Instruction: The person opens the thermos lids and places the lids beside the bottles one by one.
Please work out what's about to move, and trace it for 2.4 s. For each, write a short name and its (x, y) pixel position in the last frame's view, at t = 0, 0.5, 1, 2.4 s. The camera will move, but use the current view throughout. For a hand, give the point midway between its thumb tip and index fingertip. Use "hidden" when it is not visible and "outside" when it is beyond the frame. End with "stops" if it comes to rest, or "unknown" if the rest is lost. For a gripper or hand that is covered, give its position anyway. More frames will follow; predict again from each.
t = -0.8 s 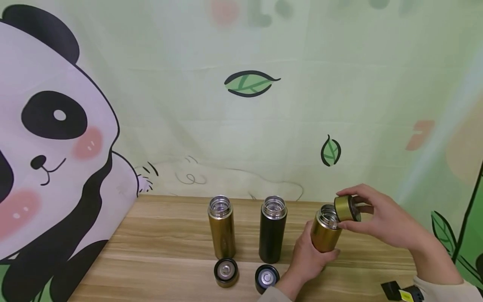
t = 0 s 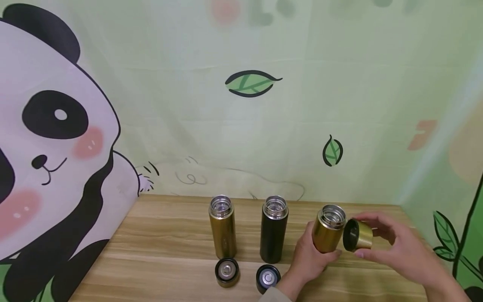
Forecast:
gold thermos lid with black interior: (358, 236) (361, 255) (356, 273) (328, 287)
right hand: (342, 226) (344, 240) (338, 258) (314, 273)

